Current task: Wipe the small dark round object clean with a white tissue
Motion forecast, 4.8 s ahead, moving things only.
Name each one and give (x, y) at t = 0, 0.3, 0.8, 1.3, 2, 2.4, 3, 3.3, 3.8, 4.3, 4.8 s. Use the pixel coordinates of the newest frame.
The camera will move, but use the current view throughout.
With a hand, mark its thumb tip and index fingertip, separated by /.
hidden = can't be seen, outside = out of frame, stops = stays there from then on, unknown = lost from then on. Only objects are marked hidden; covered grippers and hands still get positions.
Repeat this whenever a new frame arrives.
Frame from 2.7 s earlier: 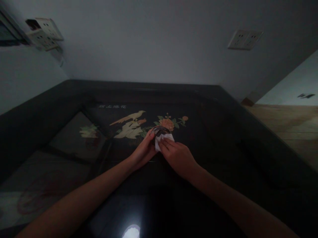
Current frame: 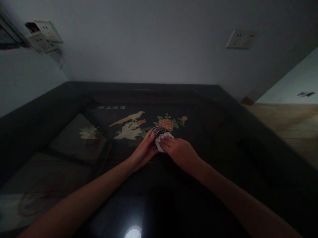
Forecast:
right hand: (167, 148)/(158, 145) (161, 150)/(153, 148) (166, 149)/(156, 145) (160, 149)/(152, 148) (168, 147)/(157, 144) (159, 147)/(153, 145) (168, 148)/(157, 146) (159, 148)/(151, 146) (168, 148)/(158, 145) (159, 149)/(152, 145) (169, 146)/(158, 143)

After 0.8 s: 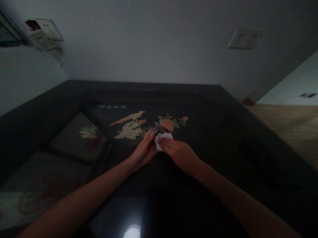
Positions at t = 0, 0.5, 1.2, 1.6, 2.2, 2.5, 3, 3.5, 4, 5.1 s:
right hand: (167, 149)/(156, 145) (160, 149)/(153, 148) (169, 148)/(158, 144) (160, 148)/(154, 145) (169, 148)/(157, 146) (159, 148)/(151, 146) (169, 148)/(159, 146) (160, 149)/(153, 145) (170, 147)/(159, 143) (164, 153)/(153, 147)

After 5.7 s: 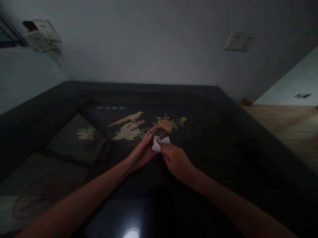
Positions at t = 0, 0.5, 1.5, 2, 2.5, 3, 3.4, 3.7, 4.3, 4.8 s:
left hand: (152, 135)/(157, 127) (154, 137)/(158, 127) (154, 136)/(160, 132) (155, 136)/(160, 131) (152, 133)/(157, 130) (154, 134)/(157, 127) (153, 134)/(157, 129) (154, 134)/(157, 129) (155, 135)/(157, 128) (158, 138)/(160, 129)

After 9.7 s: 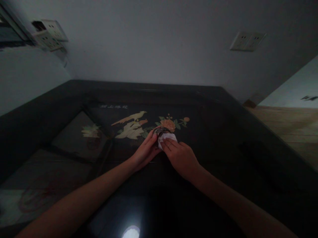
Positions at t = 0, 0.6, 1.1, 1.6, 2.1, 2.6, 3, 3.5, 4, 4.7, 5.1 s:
right hand: (168, 150)/(161, 143) (164, 152)/(159, 146) (165, 152)/(160, 147) (167, 150)/(160, 139) (166, 153)/(156, 146) (164, 150)/(157, 144) (164, 149)/(160, 139) (165, 150)/(161, 139) (158, 157)/(155, 147) (161, 155)/(160, 139) (160, 154)/(157, 143)

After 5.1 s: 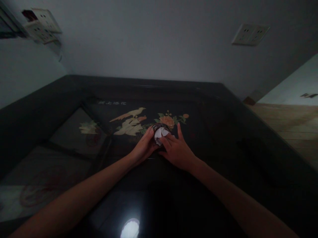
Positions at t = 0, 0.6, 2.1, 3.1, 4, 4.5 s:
right hand: (159, 150)/(156, 139) (158, 151)/(156, 142) (160, 152)/(159, 144) (158, 150)/(157, 140) (156, 150)/(154, 141) (155, 150)/(154, 138)

